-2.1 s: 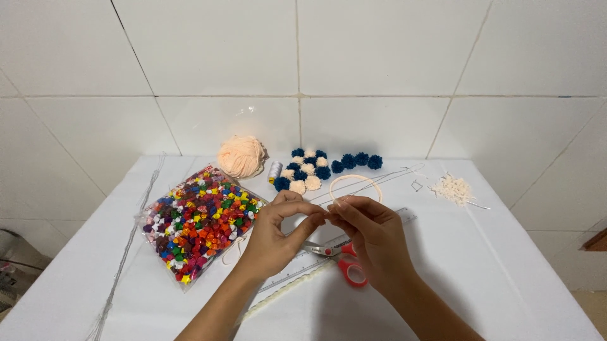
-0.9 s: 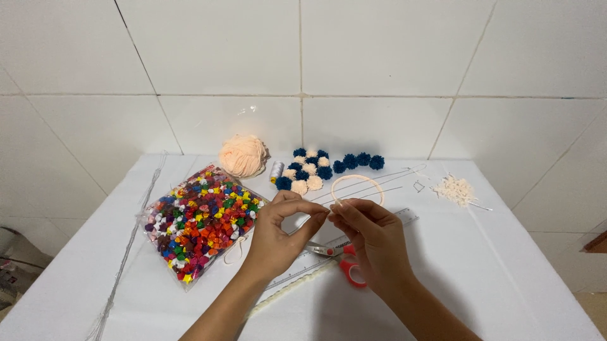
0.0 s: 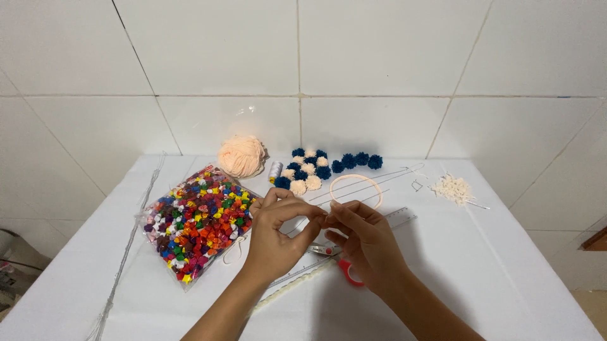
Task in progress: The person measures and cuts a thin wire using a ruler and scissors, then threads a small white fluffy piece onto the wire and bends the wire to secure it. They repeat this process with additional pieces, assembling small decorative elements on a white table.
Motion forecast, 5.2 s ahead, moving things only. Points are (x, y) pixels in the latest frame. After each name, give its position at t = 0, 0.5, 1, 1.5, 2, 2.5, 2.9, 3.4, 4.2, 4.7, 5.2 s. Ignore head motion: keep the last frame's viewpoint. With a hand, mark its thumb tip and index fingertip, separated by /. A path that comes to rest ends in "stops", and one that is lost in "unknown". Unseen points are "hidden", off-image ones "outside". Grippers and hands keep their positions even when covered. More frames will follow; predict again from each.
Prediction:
short thin wire piece: (327, 216) (328, 216) (335, 219) (331, 217) (325, 205) (330, 206) (330, 206) (326, 211) (324, 210) (322, 208) (320, 205)
left hand: (319, 222)/(323, 217) (318, 217)/(320, 213) (334, 236)/(330, 223) (327, 224)/(326, 221) (314, 210)/(316, 206) (321, 216)/(323, 206) (321, 217)/(322, 208) (317, 217)/(316, 209) (317, 214)/(315, 209) (315, 212)/(313, 208) (310, 210)/(308, 207)
right hand: (340, 206)/(342, 215) (338, 203)/(350, 222) (340, 200)/(348, 221) (336, 200)/(344, 222) (339, 206)/(331, 208) (341, 203)/(333, 212) (346, 198)/(340, 211) (336, 207)/(330, 218) (333, 207)/(326, 221) (342, 198)/(328, 215) (343, 202)/(330, 205)

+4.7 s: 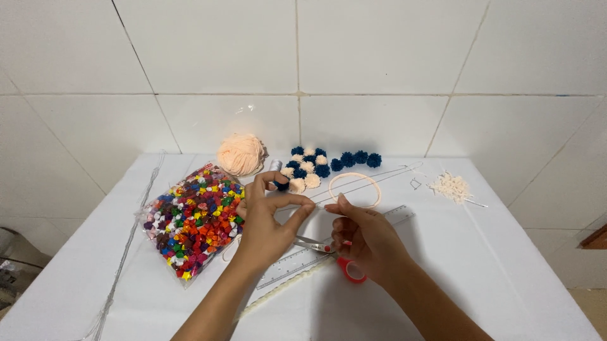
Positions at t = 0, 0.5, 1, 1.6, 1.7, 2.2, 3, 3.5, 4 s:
short thin wire piece: (321, 207) (318, 204) (317, 202) (323, 202) (324, 205) (326, 208) (314, 203) (303, 206) (292, 208)
left hand: (313, 210)/(311, 206) (309, 208)/(307, 205) (307, 206)/(304, 203) (307, 205)/(305, 203) (308, 207)/(306, 204) (314, 210)/(310, 209) (300, 201)/(297, 200) (285, 194)/(284, 194) (258, 183)/(258, 183)
right hand: (341, 196)/(327, 213) (341, 200)/(329, 203) (345, 198)/(332, 197) (345, 197)/(344, 211) (345, 199)/(348, 216) (347, 193)/(349, 212) (339, 203)/(328, 198) (326, 225)/(317, 214) (327, 230)/(321, 229)

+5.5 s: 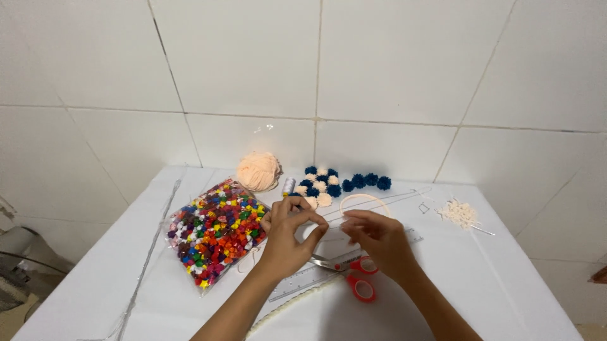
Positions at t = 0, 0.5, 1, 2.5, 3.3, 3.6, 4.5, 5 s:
short thin wire piece: (336, 221) (343, 219) (448, 218) stops
left hand: (327, 231)/(324, 227) (328, 230)/(329, 223) (313, 217)/(311, 203) (314, 233)/(317, 233) (317, 229)/(319, 230) (314, 224)/(314, 224) (306, 218)/(306, 217) (305, 228)/(309, 227)
right hand: (347, 229)/(345, 217) (363, 226)/(359, 228) (452, 218)/(457, 209) (350, 231)/(345, 229) (348, 228)/(342, 230) (357, 224)/(353, 225) (358, 220)/(354, 218) (360, 221)/(356, 220)

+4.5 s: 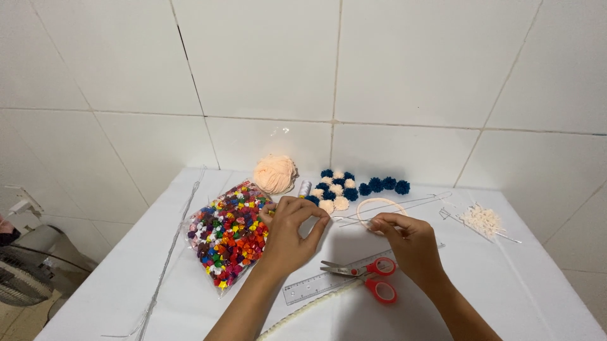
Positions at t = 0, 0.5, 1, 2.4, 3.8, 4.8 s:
left hand: (325, 221)/(325, 220) (323, 231)/(328, 230) (342, 234)/(339, 214) (334, 229)/(335, 225) (318, 223)/(318, 220) (344, 233)/(341, 230)
right hand: (377, 224)/(373, 222) (379, 225)/(375, 224) (381, 224)/(376, 222) (373, 231)/(367, 230) (404, 219)/(401, 213) (374, 224)/(366, 218)

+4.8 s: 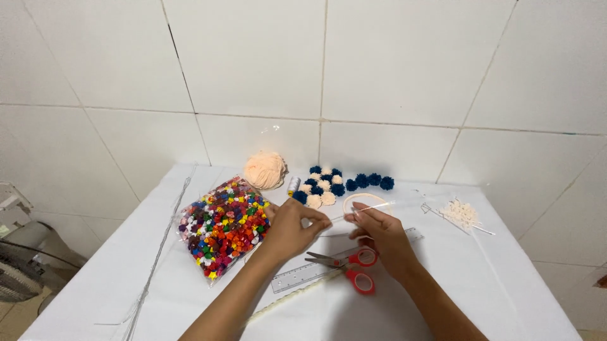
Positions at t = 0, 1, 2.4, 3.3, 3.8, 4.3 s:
long thin wire strands: (370, 207) (359, 231) (356, 220) (352, 244) stops
left hand: (329, 225)/(326, 223) (283, 263)/(283, 263) (296, 259)/(295, 257) (293, 264)/(297, 264) stops
right hand: (358, 217)/(351, 211) (345, 240)/(344, 238) (333, 245)/(338, 240) (350, 249)/(345, 244) (350, 248)/(342, 243) (350, 250)/(334, 244)

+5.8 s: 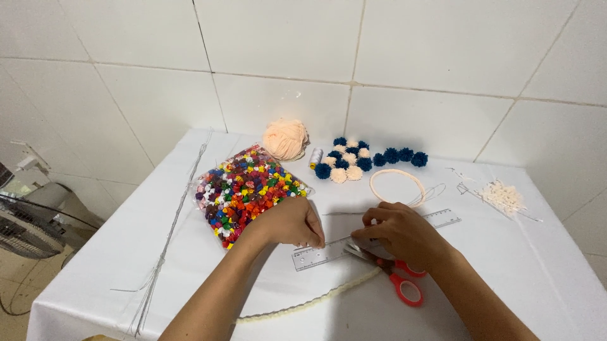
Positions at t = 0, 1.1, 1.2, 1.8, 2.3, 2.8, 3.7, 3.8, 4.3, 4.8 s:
long thin wire strands: (381, 221) (381, 220) (381, 220) (382, 220) (383, 220) (382, 211) (408, 195) (405, 195) (399, 196) (380, 194)
left hand: (318, 247)/(320, 243) (321, 234)/(324, 231) (329, 232)/(329, 231) (341, 240)/(317, 227) (347, 237)/(332, 228) (346, 237)/(333, 225) (350, 213)/(351, 216) (346, 208)/(348, 211) (353, 204)/(357, 208) (348, 199)/(353, 200)
right hand: (377, 238)/(351, 239) (376, 236)/(350, 238) (377, 236)/(350, 238) (372, 239)/(351, 241) (371, 242)/(350, 240) (370, 230)/(358, 224) (375, 206)/(379, 203) (375, 207)/(377, 204) (376, 199)/(380, 195) (406, 286)/(399, 274)

